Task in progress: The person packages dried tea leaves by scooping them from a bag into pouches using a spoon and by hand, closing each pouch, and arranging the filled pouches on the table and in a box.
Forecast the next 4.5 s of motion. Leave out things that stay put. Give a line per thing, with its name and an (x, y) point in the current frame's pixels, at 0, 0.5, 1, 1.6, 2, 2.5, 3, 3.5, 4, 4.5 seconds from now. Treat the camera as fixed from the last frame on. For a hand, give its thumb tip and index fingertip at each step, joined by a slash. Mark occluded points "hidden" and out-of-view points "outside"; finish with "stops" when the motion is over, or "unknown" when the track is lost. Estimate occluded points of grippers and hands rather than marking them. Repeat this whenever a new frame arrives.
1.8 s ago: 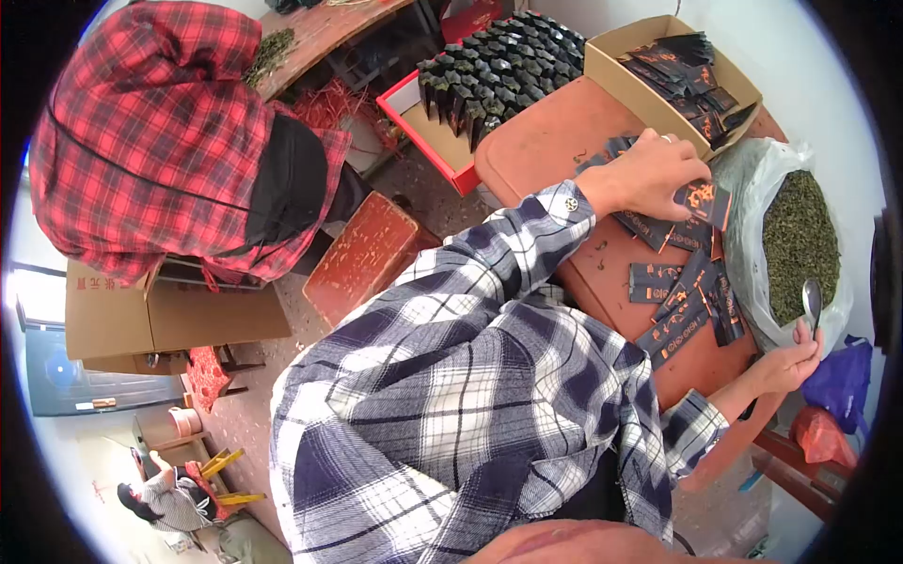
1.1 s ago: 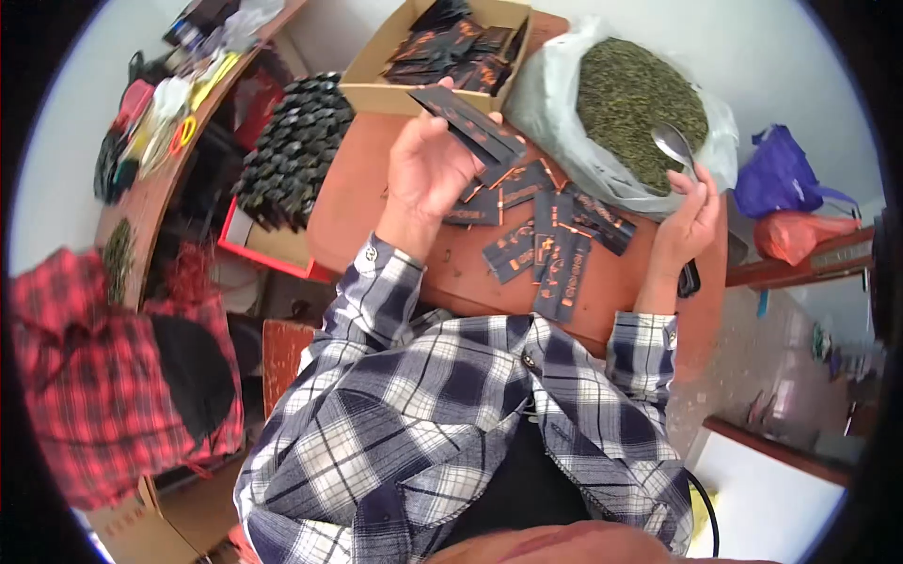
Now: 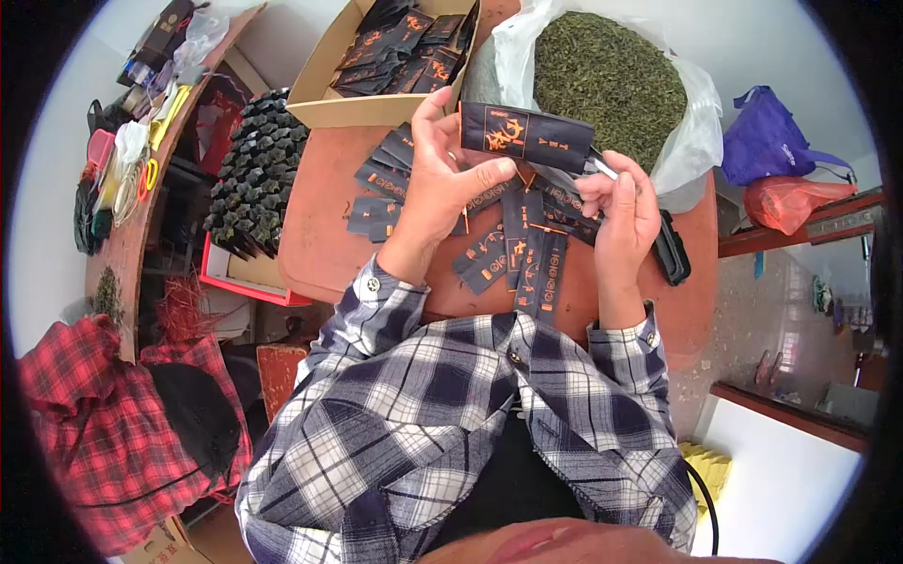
metal spoon: (601, 166) (589, 184) (590, 186) (595, 187) (581, 193) (577, 195) (575, 191) (568, 192) (629, 106) (608, 109)
black tea pouch with orange print: (525, 137) (527, 160) (521, 171) (508, 181) (519, 180) (518, 182) (519, 181) (505, 181) (477, 133) (567, 111)
left hand: (510, 160)/(453, 89) (508, 183)/(522, 128) (494, 191)/(510, 153) (493, 206)/(491, 155) (499, 199)/(505, 154) (500, 201)/(506, 151) (507, 203)/(518, 153) (508, 206)/(509, 157) (484, 152)/(462, 97) (556, 140)/(553, 89)
right hand: (625, 177)/(604, 155) (607, 191)/(588, 171) (626, 181)/(605, 175) (635, 184)/(618, 177) (637, 191)/(611, 189) (601, 213)/(591, 207) (617, 197)/(592, 194) (616, 199)/(591, 195) (647, 99)/(635, 89) (629, 107)/(609, 105)

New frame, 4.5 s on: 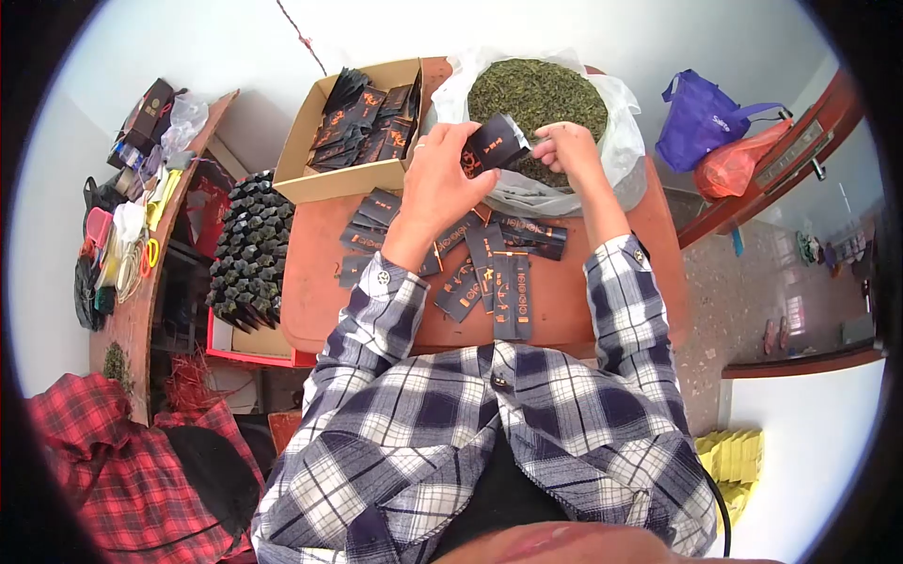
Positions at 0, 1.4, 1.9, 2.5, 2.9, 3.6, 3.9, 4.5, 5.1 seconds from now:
metal spoon: (536, 138) (544, 147) (548, 145) (574, 132) (541, 155) (557, 128) (541, 136) (570, 143) (561, 152)
black tea pouch with orange print: (492, 145) (497, 156) (488, 159) (471, 156) (496, 150) (492, 146) (500, 148) stops
left hand: (490, 171)/(477, 131) (490, 177)/(483, 145) (483, 182)/(471, 150) (472, 177)/(458, 145) (489, 174)/(478, 140) (484, 169)/(472, 135) (491, 171)/(479, 139) stops
right hand: (552, 130)/(537, 134) (570, 135)/(549, 136) (586, 130)/(563, 132) (593, 126)/(578, 125) (549, 144)/(541, 149) (584, 116)/(565, 116) (558, 118)/(544, 120) (582, 126)/(580, 132) (579, 137)/(566, 140)

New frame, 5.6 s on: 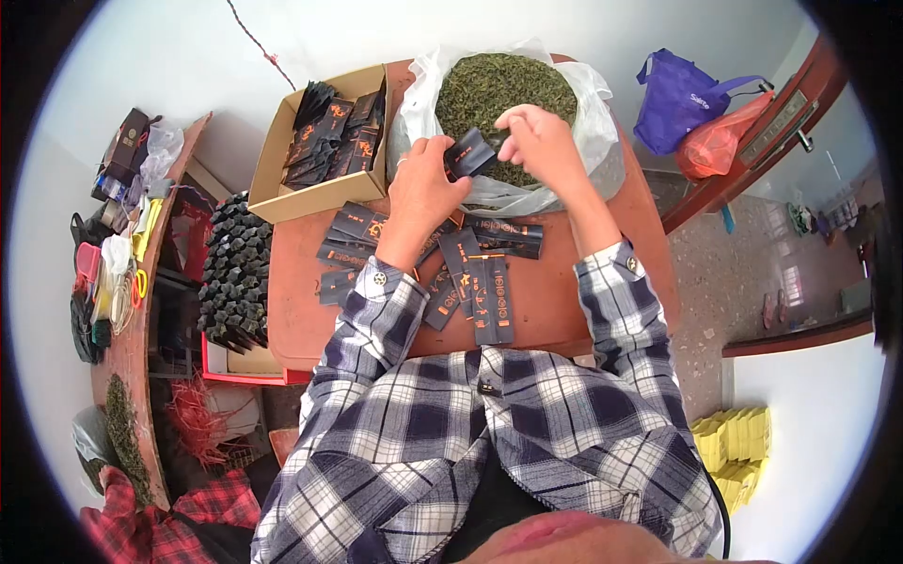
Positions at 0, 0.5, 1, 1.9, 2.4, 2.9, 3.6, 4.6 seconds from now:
metal spoon: (499, 135) (527, 148) (521, 150) (503, 128) (508, 160) (524, 132) (482, 132) (453, 120)
black tea pouch with orange print: (467, 155) (462, 157) (464, 157) (457, 157) (458, 158) (457, 158) (458, 159) (434, 155)
left hand: (463, 179)/(447, 146) (459, 179)/(440, 146) (459, 181)/(442, 148) (456, 180)/(439, 149) (459, 182)/(437, 148) (457, 183)/(439, 151) (458, 181)/(439, 148) (445, 180)/(423, 150)
right hand: (513, 117)/(502, 124) (544, 125)/(536, 129) (541, 131)/(526, 134) (525, 118)/(511, 117) (525, 142)/(513, 147) (555, 118)/(537, 118) (501, 125)/(489, 121) (487, 127)/(474, 115)

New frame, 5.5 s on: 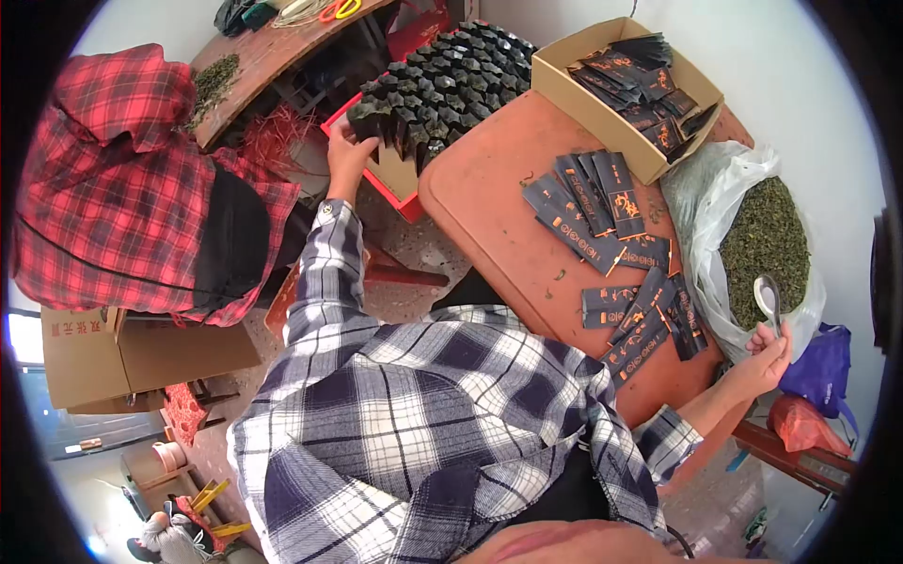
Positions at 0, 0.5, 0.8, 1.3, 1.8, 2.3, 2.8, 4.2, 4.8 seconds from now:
metal spoon: (770, 306) (764, 299) (761, 298) (768, 302) (767, 301) (749, 289) (768, 302) (726, 299) (722, 305)
black tea pouch with orange print: (363, 124) (391, 140) (396, 143) hidden hidden hidden hidden hidden hidden
black tea pouch with orange print: (635, 345) (635, 345) (635, 345) (635, 345) (635, 345) (633, 352) (685, 296) (695, 273) (684, 268)
left hand: (376, 138)/(355, 122) (397, 150)/(381, 129) (405, 158)/(389, 132) (389, 150)/(371, 130) (646, 330)/(675, 325) (632, 338)/(655, 355) (661, 300)/(706, 274) (672, 288)/(698, 249) (661, 280)/(686, 241)
right hand: (783, 339)/(785, 321) (779, 326)/(779, 310) (778, 324)/(777, 308) (780, 331)/(781, 313) (775, 329)/(775, 311) (759, 309)/(759, 292) (775, 332)/(775, 313) (743, 307)/(731, 293) (741, 315)/(728, 304)

